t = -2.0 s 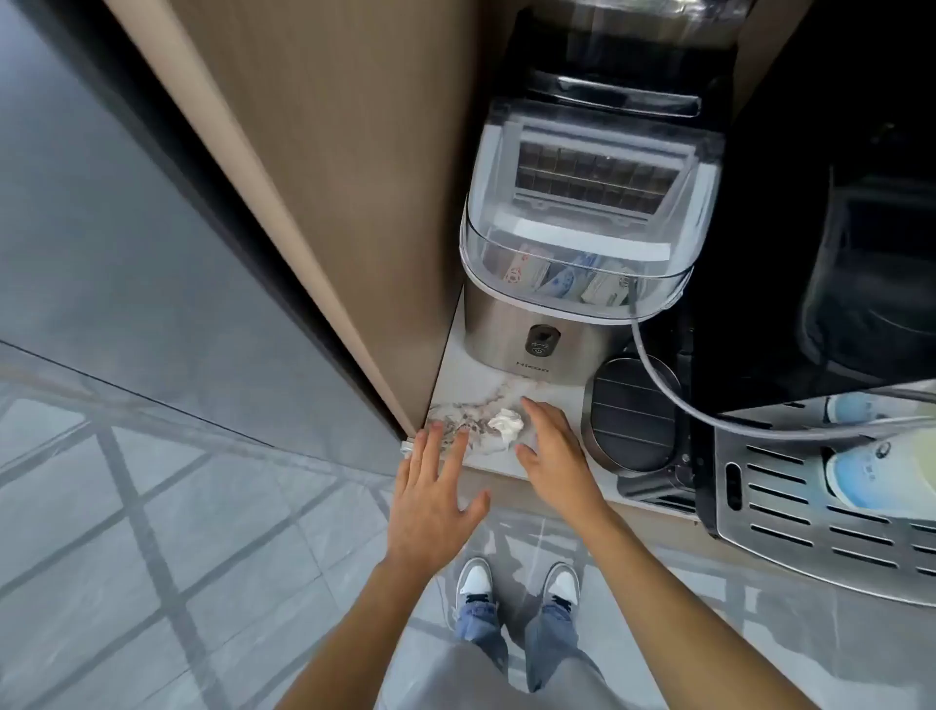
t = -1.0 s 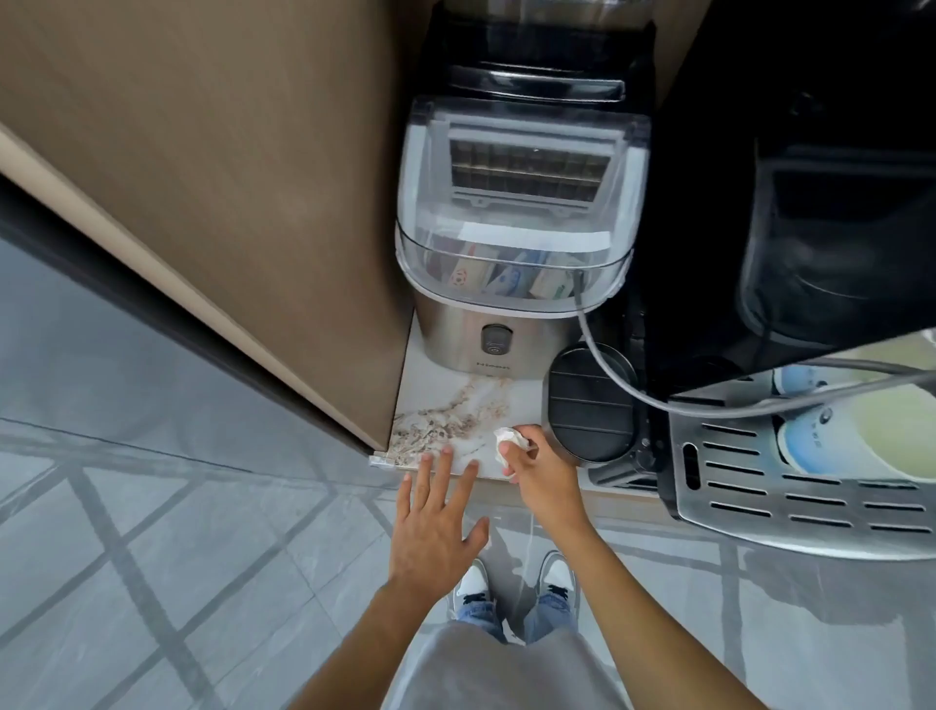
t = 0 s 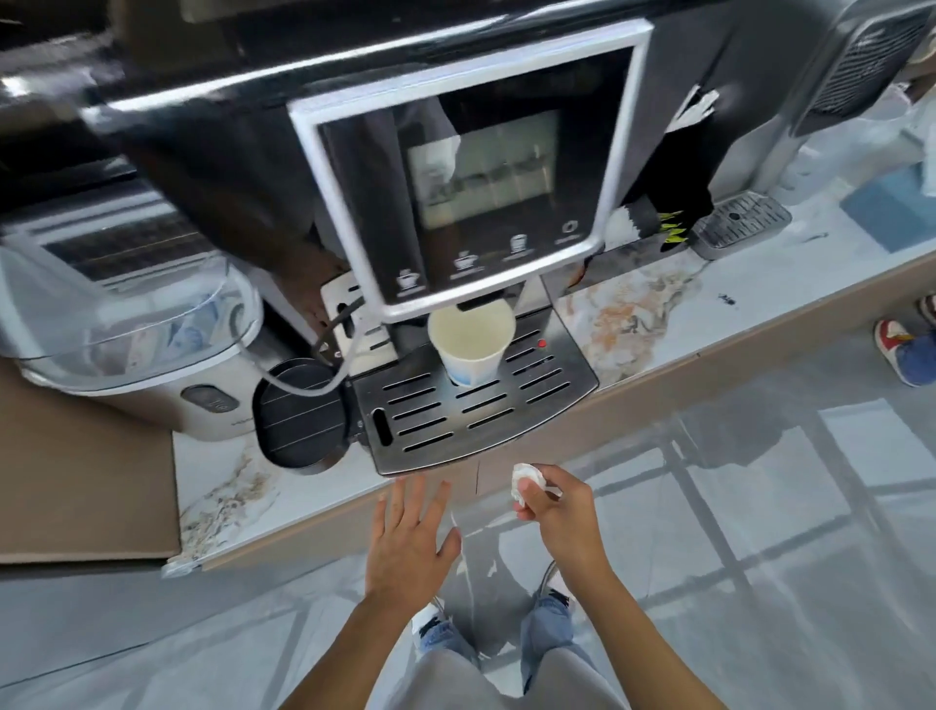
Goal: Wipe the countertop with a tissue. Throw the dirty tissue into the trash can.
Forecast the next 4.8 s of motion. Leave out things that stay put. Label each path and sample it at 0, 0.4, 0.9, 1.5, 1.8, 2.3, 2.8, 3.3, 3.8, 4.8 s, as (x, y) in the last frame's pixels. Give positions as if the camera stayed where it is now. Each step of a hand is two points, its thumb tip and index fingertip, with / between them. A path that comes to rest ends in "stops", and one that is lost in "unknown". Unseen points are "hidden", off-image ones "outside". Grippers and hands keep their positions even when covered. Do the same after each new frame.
crumpled white tissue: (526, 479) (623, 437) (728, 380) (861, 288) (896, 247) (926, 155) outside hidden hidden hidden
white tissue sheet: (927, 146) (927, 146) (927, 146) (927, 146) (927, 146) (927, 146) (927, 146) (927, 146) (927, 146) outside
left hand: (457, 527)/(442, 489) (547, 481)/(526, 446) (651, 432)/(632, 401) (780, 375)/(771, 348) (800, 334)/(796, 305) (813, 281)/(796, 253) (827, 274)/(797, 244) (819, 278)/(787, 251) (824, 256)/(785, 254) (825, 265)/(787, 253)
right hand: (524, 477)/(520, 471) (620, 434)/(613, 427) (727, 380)/(718, 375) (855, 291)/(851, 289) (893, 248)/(887, 245) (918, 161)/(918, 153) outside/(934, 80) (904, 55)/(888, 58) outside outside

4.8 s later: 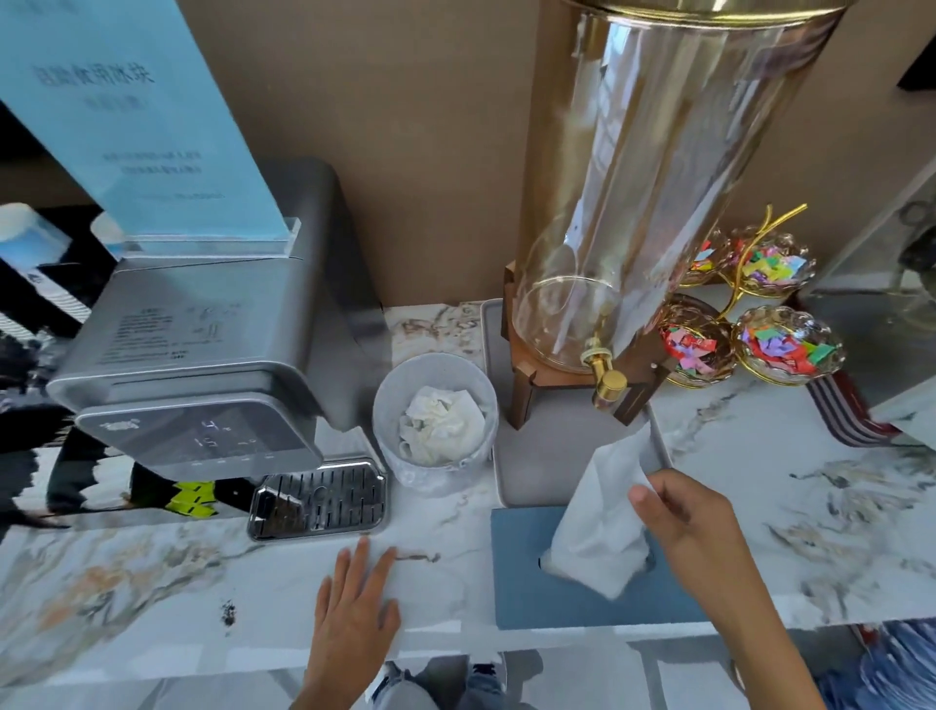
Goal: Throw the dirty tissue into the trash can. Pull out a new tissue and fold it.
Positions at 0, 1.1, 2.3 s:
white tissue sheet: (603, 517) outside (222, 680)
left hand: (393, 610)/(390, 560) outside outside
right hand: (631, 486)/(647, 524) (173, 667)/(157, 645) (226, 589)/(237, 594)

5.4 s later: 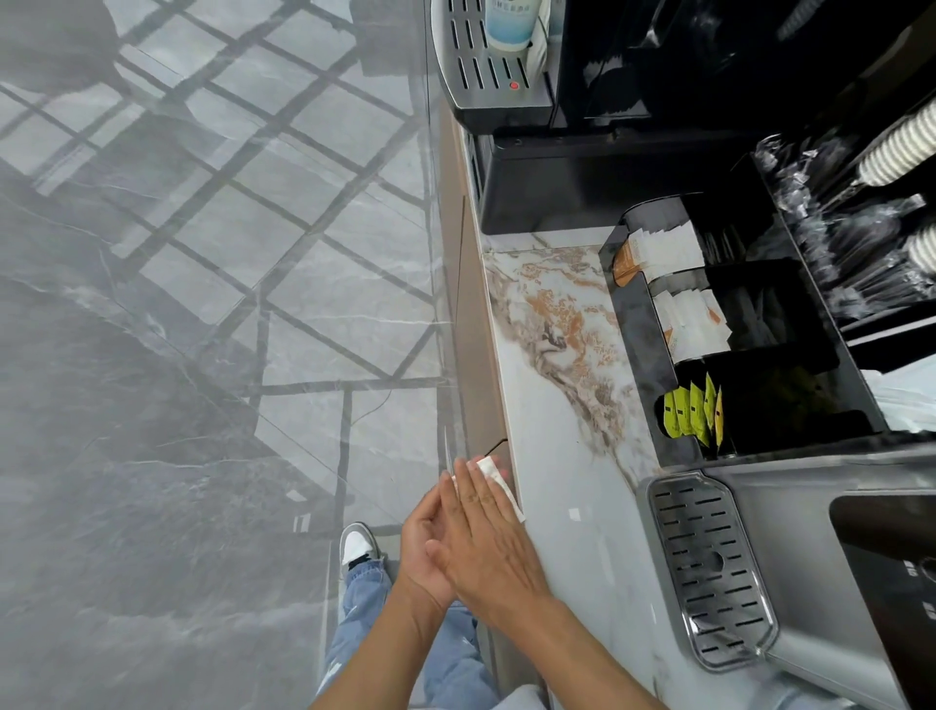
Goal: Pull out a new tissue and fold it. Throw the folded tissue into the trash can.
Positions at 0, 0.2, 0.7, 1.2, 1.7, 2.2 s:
white tissue sheet: (499, 486) (494, 485) (528, 522) (624, 598) outside outside
left hand: (455, 482)/(486, 476) (468, 472)/(495, 467) (547, 514)/(554, 490) (629, 571)/(639, 526) outside outside
right hand: (432, 537)/(451, 472) (410, 540)/(430, 462) (596, 502)/(587, 479) (665, 601)/(657, 630) outside outside

